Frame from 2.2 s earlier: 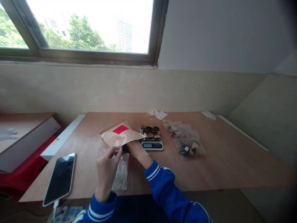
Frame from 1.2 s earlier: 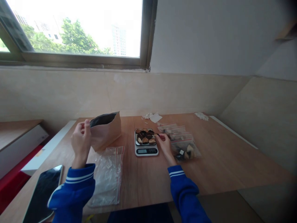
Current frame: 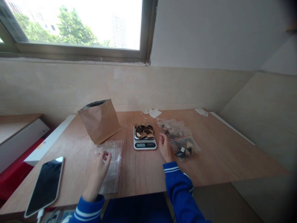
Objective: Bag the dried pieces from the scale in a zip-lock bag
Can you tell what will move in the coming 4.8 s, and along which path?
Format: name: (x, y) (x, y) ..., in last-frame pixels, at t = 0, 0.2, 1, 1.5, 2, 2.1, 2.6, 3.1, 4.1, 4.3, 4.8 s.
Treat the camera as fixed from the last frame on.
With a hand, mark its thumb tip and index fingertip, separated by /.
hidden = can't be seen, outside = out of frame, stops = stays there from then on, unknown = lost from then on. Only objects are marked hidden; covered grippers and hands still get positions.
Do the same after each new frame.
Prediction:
clear zip-lock bag: (109, 165) (109, 165) (114, 158) (118, 147) (122, 140) stops
left hand: (110, 154)/(108, 157) (118, 164)/(114, 169) (127, 153)/(127, 157) (118, 135)/(118, 142) (122, 132)/(123, 139) (123, 132)/(124, 139) (124, 133)/(125, 141) (126, 134)/(128, 140) (123, 135)/(125, 142) stops
right hand: (160, 137)/(159, 135) (161, 139)/(160, 135) (135, 153)/(133, 153) (151, 139)/(150, 137) (149, 136)/(148, 129) (149, 135)/(148, 130) (152, 133)/(150, 128) (141, 129)/(141, 125) (142, 133)/(146, 125) (146, 131)/(146, 127) (150, 128)/(150, 129)

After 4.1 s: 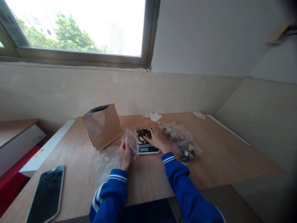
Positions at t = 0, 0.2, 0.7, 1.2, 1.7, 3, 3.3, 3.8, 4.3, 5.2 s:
heap of dried brown pieces: (145, 135) (145, 135) (146, 134) (139, 136) (133, 137) (130, 142) stops
right hand: (145, 137)/(147, 128) (148, 135)/(148, 131) (152, 131)/(152, 133) (131, 136)/(132, 137) (129, 136)/(128, 136) (146, 132)/(144, 128) (134, 136)/(131, 132) (132, 139)/(129, 141) (140, 133)/(137, 130) (150, 131)/(149, 128)

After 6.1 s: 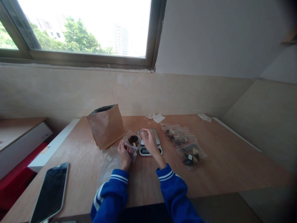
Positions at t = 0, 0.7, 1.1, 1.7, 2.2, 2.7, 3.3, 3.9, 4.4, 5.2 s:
clear zip-lock bag: (133, 143) (138, 145) (145, 150) (143, 153) (143, 151) (145, 154) (149, 157) (151, 157) (147, 153) (150, 154)
heap of dried brown pieces: (134, 141) (138, 146) (144, 152) (143, 155) (143, 153) (144, 158) (149, 160) (151, 159) (147, 156) (150, 157)
left hand: (124, 140)/(125, 147) (129, 143)/(131, 147) (134, 141)/(137, 142) (134, 141)/(136, 143) (131, 141)/(132, 144) (131, 142)/(133, 145) (135, 144)/(136, 148) (139, 144)/(140, 146) (133, 141)/(135, 143) (137, 143)/(137, 143)
right hand: (142, 134)/(142, 131) (144, 144)/(141, 138) (150, 146)/(148, 140) (150, 150)/(147, 155) (153, 146)/(154, 143) (161, 144)/(158, 146) (161, 146)/(157, 148) (166, 146)/(162, 150) (158, 148)/(158, 146) (163, 146)/(160, 146)

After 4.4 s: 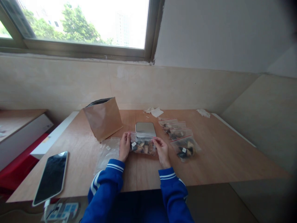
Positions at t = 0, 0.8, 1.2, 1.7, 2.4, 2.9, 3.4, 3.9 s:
left hand: (130, 133)/(132, 135) (133, 135)/(134, 136) (132, 136)/(134, 137) (130, 135)/(129, 134) (133, 135)/(133, 136) stops
right hand: (154, 140)/(154, 138) (158, 138)/(156, 139) (158, 139)/(157, 140) (154, 140)/(154, 139) (159, 138)/(157, 138) (159, 138)/(158, 138) (160, 138)/(159, 138) (157, 139)/(156, 138)

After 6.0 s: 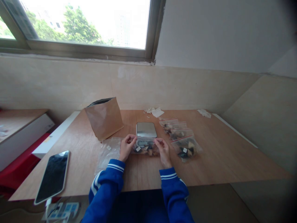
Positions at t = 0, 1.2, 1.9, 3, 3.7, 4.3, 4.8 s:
left hand: (137, 138)/(136, 139) (140, 140)/(139, 141) (142, 142)/(141, 143) (144, 144)/(144, 144) (144, 144)/(143, 144) (140, 140)/(142, 144) (129, 135)/(139, 143)
right hand: (155, 140)/(155, 140) (153, 141)/(153, 142) (150, 143)/(151, 143) (146, 145)/(146, 144) (147, 143)/(147, 145) (152, 141)/(151, 143) (157, 139)/(153, 141)

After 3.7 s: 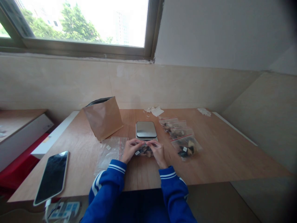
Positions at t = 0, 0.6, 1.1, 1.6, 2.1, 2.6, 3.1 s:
clear zip-lock bag: (144, 149) (145, 148) (144, 148) (144, 148) (173, 132) (167, 130) (165, 128)
heap of dried brown pieces: (145, 151) (145, 150) (145, 149) (145, 151) (170, 134) (165, 133) (164, 130)
left hand: (144, 143)/(143, 144) (140, 139)/(141, 144) (129, 134)/(139, 143) (127, 134)/(137, 145) (129, 135)/(139, 144) (120, 121)/(121, 115) (96, 107)/(95, 106)
right hand: (147, 142)/(146, 144) (152, 140)/(150, 142) (157, 138)/(153, 141) (158, 138)/(154, 142) (189, 135)/(184, 134) (170, 135)/(172, 132) (156, 137)/(157, 129)

